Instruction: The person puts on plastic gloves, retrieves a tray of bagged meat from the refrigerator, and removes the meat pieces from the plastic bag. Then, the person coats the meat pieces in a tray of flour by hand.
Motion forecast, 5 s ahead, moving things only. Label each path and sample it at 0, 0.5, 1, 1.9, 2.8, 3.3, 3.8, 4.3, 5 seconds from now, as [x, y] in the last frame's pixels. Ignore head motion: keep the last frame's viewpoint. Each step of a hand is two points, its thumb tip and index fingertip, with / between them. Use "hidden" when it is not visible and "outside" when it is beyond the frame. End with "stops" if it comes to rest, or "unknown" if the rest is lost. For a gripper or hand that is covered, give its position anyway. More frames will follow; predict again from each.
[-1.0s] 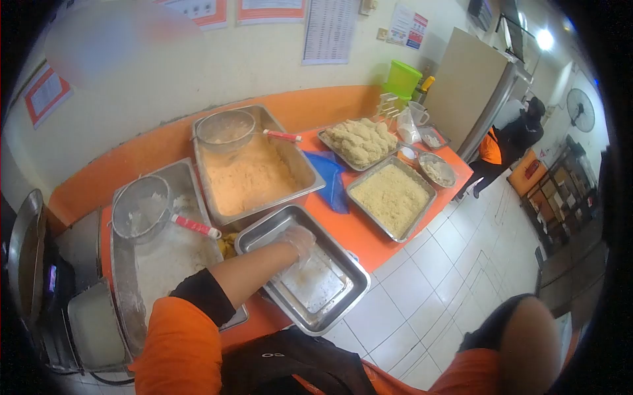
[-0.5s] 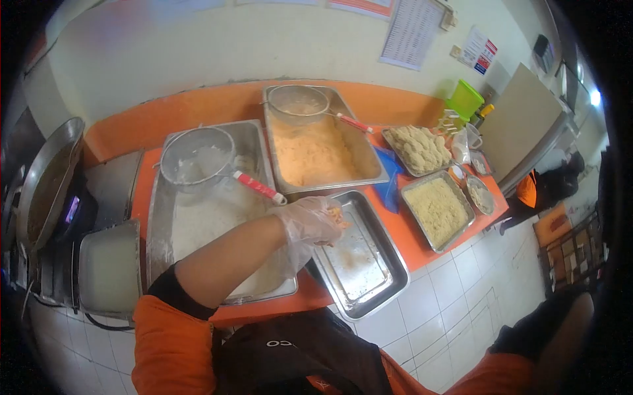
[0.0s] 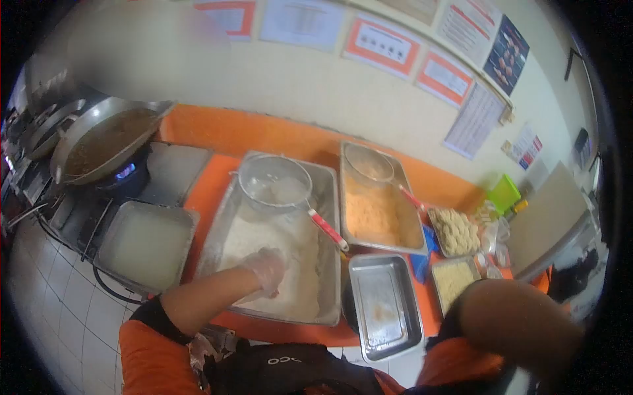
raw meat pieces: [273, 286] [233, 273] stops
left hand: [282, 287]/[277, 277] [258, 253]/[249, 240] [261, 217]/[257, 219] [288, 261]/[279, 262] [284, 257]/[272, 258] [289, 259]/[284, 260] [289, 281]/[283, 285] [291, 280]/[284, 284] [266, 271]/[263, 273]
right hand: [487, 229]/[494, 185] [290, 167]/[297, 171] [272, 210]/[283, 211] [279, 271]/[279, 269] [287, 253]/[280, 251] [285, 244]/[277, 249] [296, 237]/[285, 238] [286, 231]/[269, 236] [249, 228]/[243, 221]

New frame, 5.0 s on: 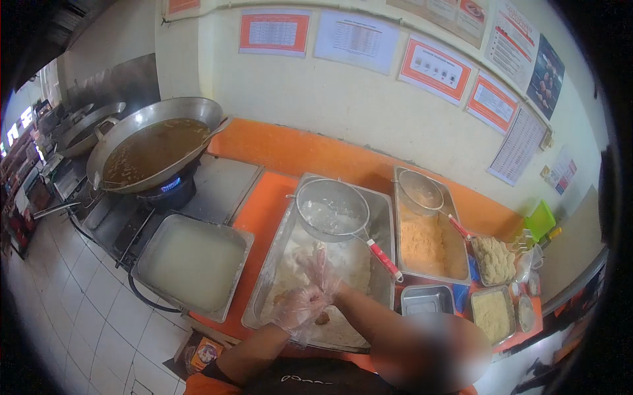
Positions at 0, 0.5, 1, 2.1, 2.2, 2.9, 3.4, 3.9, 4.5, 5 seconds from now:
raw meat pieces: [287, 300] [287, 300] [287, 300] [314, 319] [313, 321] [311, 314] [318, 296] [298, 307] [320, 307] [311, 298]
left hand: [325, 301]/[320, 302] [327, 312]/[322, 313] [269, 272]/[275, 272] [295, 299]/[283, 292] [297, 306]/[281, 299] [294, 329]/[293, 318] [305, 303]/[302, 297] [301, 277]/[291, 268] [311, 314]/[296, 307] [306, 323]/[295, 311]
right hand: [309, 257]/[301, 247] [307, 269]/[308, 259] [324, 264]/[339, 254] [320, 314]/[315, 307] [337, 321]/[331, 316] [312, 334]/[314, 326] [329, 301]/[331, 297] [301, 326]/[298, 311] [331, 313]/[328, 309] [310, 312]/[313, 309]

